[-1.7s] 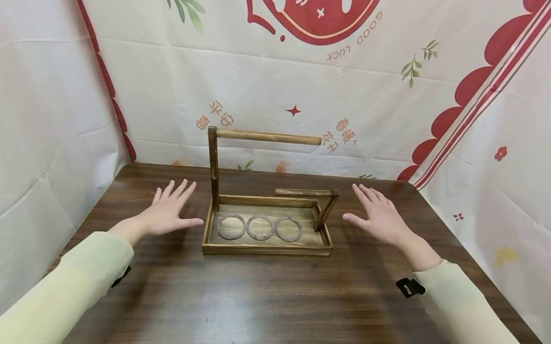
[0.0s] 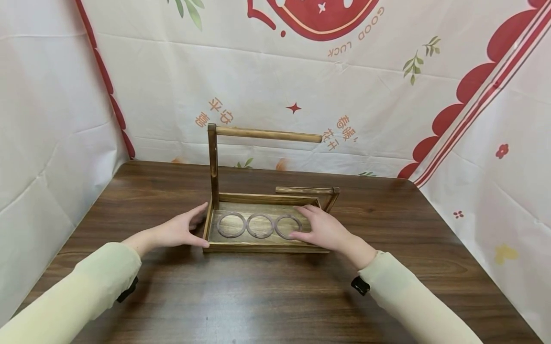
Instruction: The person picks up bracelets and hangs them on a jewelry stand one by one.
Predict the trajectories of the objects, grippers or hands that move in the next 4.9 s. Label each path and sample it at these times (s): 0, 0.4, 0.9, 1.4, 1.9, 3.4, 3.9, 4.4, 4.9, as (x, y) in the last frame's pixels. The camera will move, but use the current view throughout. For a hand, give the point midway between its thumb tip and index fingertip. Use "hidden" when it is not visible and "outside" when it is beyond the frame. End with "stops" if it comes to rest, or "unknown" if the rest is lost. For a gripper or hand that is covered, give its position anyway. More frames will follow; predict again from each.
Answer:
pale lilac translucent bangle: (288, 227) (288, 227) (288, 227) (288, 226) (288, 226) (294, 223) (298, 222) (304, 219) (307, 214)
right hand: (300, 221) (295, 222) (291, 226) (290, 226) (288, 226) (297, 222) (301, 222) (306, 223) (311, 215)

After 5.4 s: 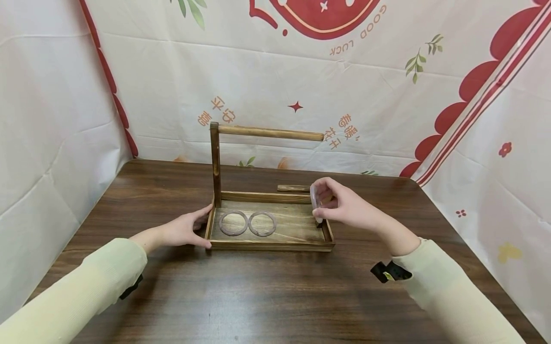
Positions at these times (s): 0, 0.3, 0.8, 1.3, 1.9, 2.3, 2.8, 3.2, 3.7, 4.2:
pale lilac translucent bangle: (316, 203) (321, 194) (327, 176) (330, 164) (330, 155) (328, 149) (326, 145) (322, 141) (315, 137) (310, 134)
right hand: (321, 201) (327, 191) (334, 168) (337, 160) (339, 147) (337, 142) (334, 138) (330, 135) (323, 131) (316, 128)

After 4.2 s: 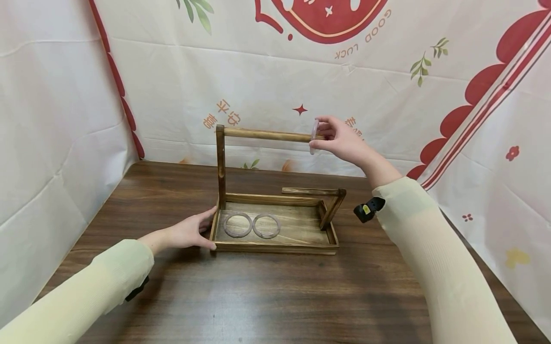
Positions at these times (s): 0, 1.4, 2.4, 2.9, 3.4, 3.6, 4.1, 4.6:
pale lilac translucent bangle: (314, 137) (285, 132) (262, 133) (257, 139) (254, 141) stops
right hand: (321, 130) (291, 127) (269, 131) (262, 137) (259, 143) (259, 143) (257, 136) (264, 138)

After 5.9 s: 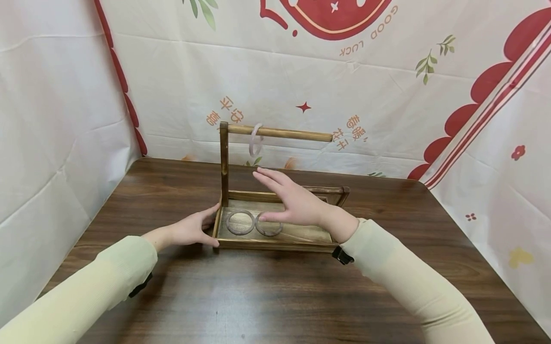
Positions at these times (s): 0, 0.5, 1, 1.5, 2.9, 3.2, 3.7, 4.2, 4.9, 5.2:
pale lilac translucent bangle: (269, 224) (269, 224) (269, 224) (269, 224) (268, 223) (268, 222) (267, 222) (265, 221) (258, 218) (255, 216)
right hand: (264, 195) (262, 211) (265, 218) (270, 217) (268, 221) (268, 221) (269, 220) (266, 218) (261, 217) (257, 217)

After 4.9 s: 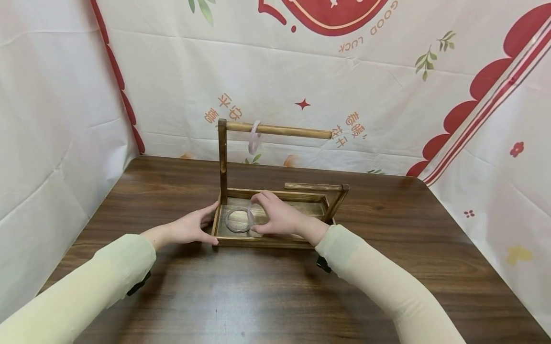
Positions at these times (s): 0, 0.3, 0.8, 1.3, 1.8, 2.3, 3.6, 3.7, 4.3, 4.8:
pale lilac translucent bangle: (257, 216) (254, 214) (252, 207) (253, 194) (260, 183) (269, 176) (300, 164) (303, 164) (323, 160) (333, 155)
right hand: (260, 215) (256, 215) (254, 208) (257, 190) (264, 178) (273, 170) (307, 158) (310, 157) (328, 153) (340, 147)

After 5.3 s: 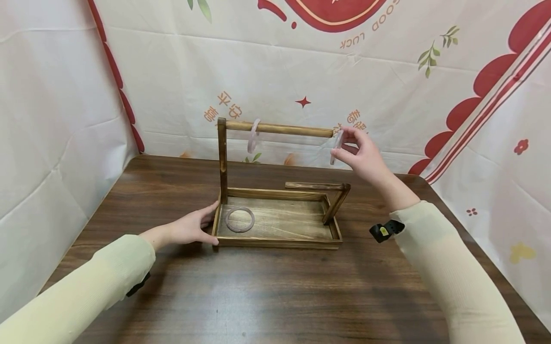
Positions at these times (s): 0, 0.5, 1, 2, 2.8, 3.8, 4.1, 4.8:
pale lilac translucent bangle: (336, 146) (334, 139) (326, 134) (309, 130) (290, 131) (279, 133) (277, 136) (275, 138)
right hand: (344, 137) (341, 131) (333, 128) (316, 124) (296, 126) (283, 130) (281, 133) (280, 137)

